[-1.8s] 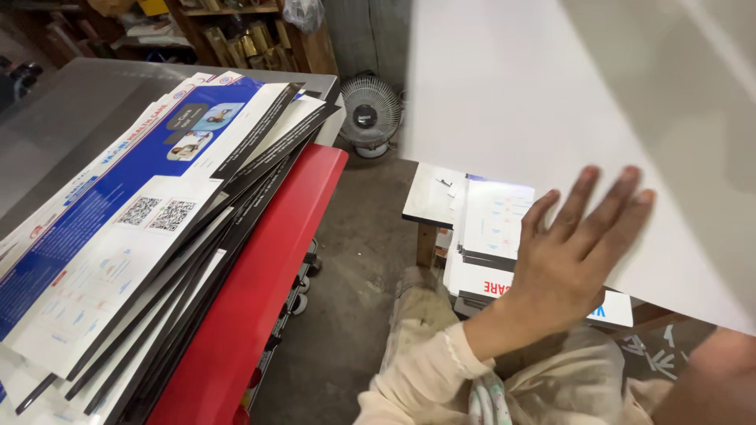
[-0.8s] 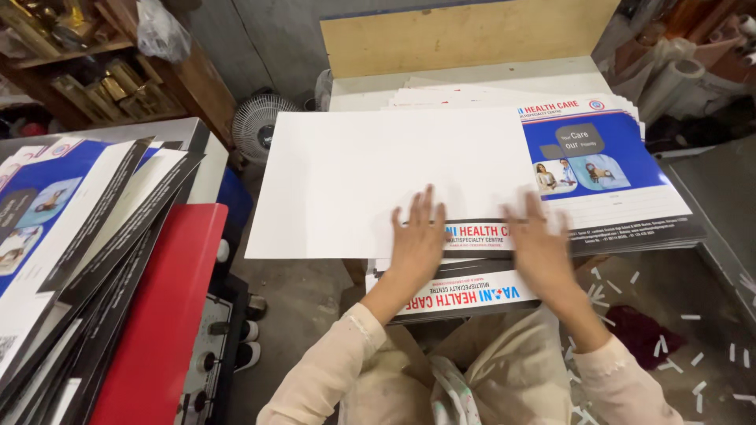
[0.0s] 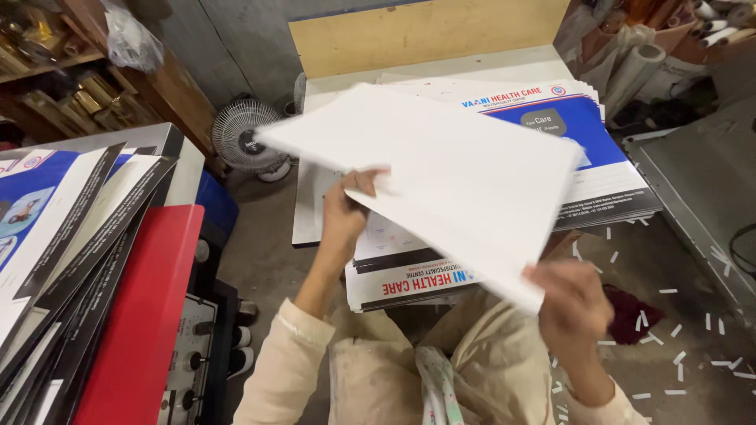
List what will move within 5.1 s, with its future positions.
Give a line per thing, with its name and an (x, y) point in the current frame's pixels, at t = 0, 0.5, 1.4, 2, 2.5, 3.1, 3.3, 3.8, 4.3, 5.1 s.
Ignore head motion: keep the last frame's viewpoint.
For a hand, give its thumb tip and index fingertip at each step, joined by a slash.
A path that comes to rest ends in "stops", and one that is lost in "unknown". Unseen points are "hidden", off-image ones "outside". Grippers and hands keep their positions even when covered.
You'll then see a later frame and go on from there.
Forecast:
printed health care folder sheet: (443, 177) (475, 152) (466, 143) (462, 144) (459, 140) (462, 143) (466, 143) (468, 153) (407, 154) (374, 159)
small white tape backing strip: hidden hidden (414, 245) hidden hidden hidden (427, 233) hidden hidden hidden
left hand: (376, 201)/(371, 197) (395, 236)/(389, 218) (404, 263)/(409, 232) (409, 246)/(410, 241) (408, 250)/(412, 243) (405, 251)/(414, 239) (412, 248)/(411, 241) (419, 248)/(412, 249) (414, 236)/(405, 230) (409, 211)/(396, 182)
right hand: (531, 284)/(525, 280) (422, 257)/(414, 253) (433, 244)/(434, 238) (412, 241)/(408, 214) (412, 244)/(403, 216) (411, 242)/(403, 218) (442, 237)/(443, 211) (478, 275)/(478, 260) (514, 241)/(517, 235) (427, 271)/(444, 219)

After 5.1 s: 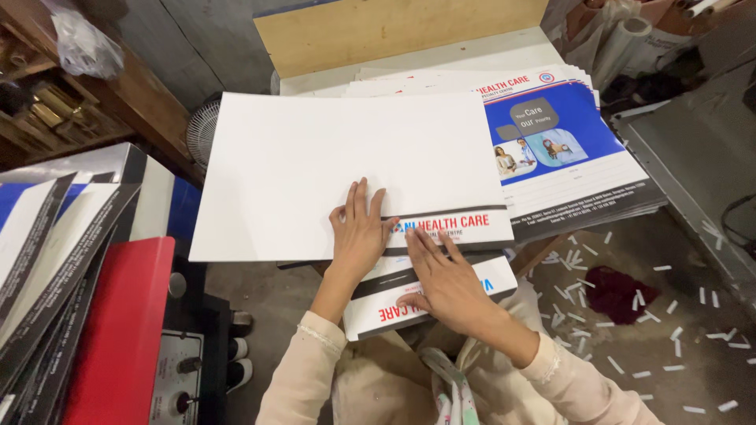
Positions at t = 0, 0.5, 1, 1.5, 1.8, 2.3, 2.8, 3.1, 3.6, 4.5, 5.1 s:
printed health care folder sheet: (352, 175) (352, 182) (372, 184) (380, 203) (107, 135) outside outside stops
printed health care folder sheet: (537, 153) (537, 153) (537, 153) (537, 153) (537, 153) (537, 153) (537, 153) (537, 153) (416, 131) (369, 177) (348, 181)
left hand: (396, 221)/(380, 192) (461, 260)/(457, 220) (482, 275)/(475, 241) (381, 245)/(385, 229) (214, 266)/(236, 239) outside outside (261, 404)/(253, 353) (459, 297)/(398, 250) (385, 259)/(400, 238) (404, 231)/(387, 198)
right hand: (419, 285)/(433, 229) (472, 259)/(501, 196) (492, 259)/(498, 254) (451, 277)/(470, 268) (297, 281)/(271, 235) outside (273, 321)/(238, 257) (448, 336)/(405, 265) (488, 185)/(475, 174) (451, 265)/(450, 236) (471, 202)/(469, 164)

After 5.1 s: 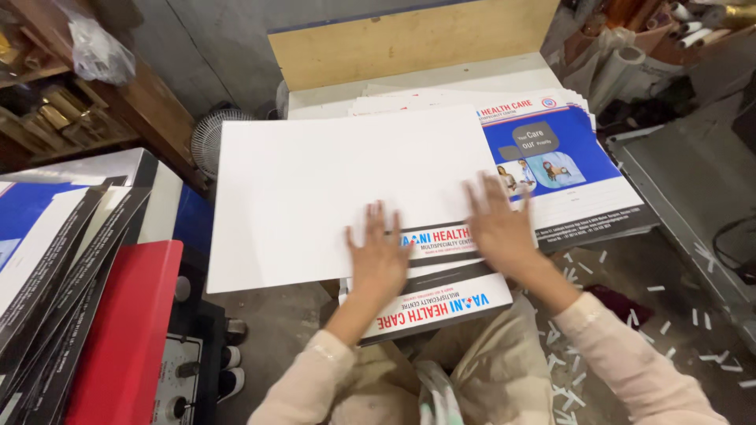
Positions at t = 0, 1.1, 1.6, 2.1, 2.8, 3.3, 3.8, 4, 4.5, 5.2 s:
printed health care folder sheet: (360, 195) (478, 167) (469, 167) (470, 163) (478, 166) (476, 160) (473, 165) (475, 162) (475, 166) (421, 195)
left hand: (409, 245)/(394, 212) (387, 240)/(385, 217) (404, 272)/(401, 250) (400, 288)/(399, 229) (414, 274)/(420, 263) (410, 277)/(416, 268) (414, 276)/(424, 266) (409, 280)/(419, 269) (415, 275)/(423, 262) (445, 298)/(432, 293)
right hand: (474, 221)/(473, 185) (408, 285)/(404, 276) (412, 269)/(411, 251) (424, 274)/(424, 262) (416, 266)/(411, 239) (416, 266)/(405, 234) (416, 269)/(414, 238) (414, 269)/(408, 242) (546, 258)/(547, 243) (506, 284)/(505, 279)

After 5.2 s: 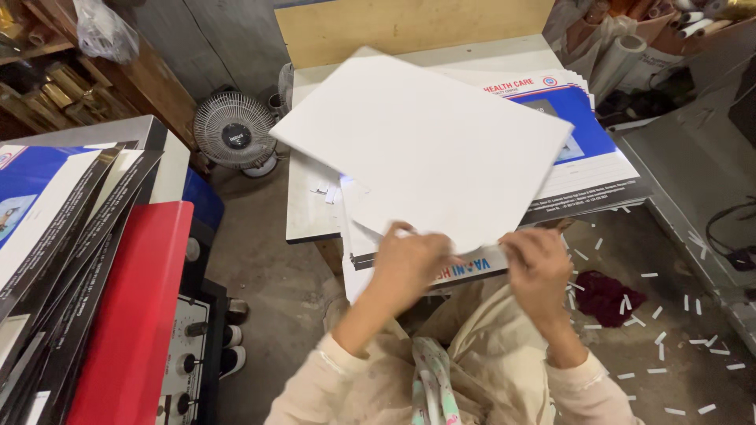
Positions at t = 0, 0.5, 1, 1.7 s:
printed health care folder sheet: (425, 153) (378, 149) (379, 146) (402, 152)
left hand: (447, 255)/(434, 251) (411, 189)/(392, 181) (414, 193)/(405, 166) (468, 267)/(459, 207)
right hand: (508, 243)/(506, 237) (518, 208)/(525, 211) (412, 252)/(431, 192) (496, 268)/(502, 240)

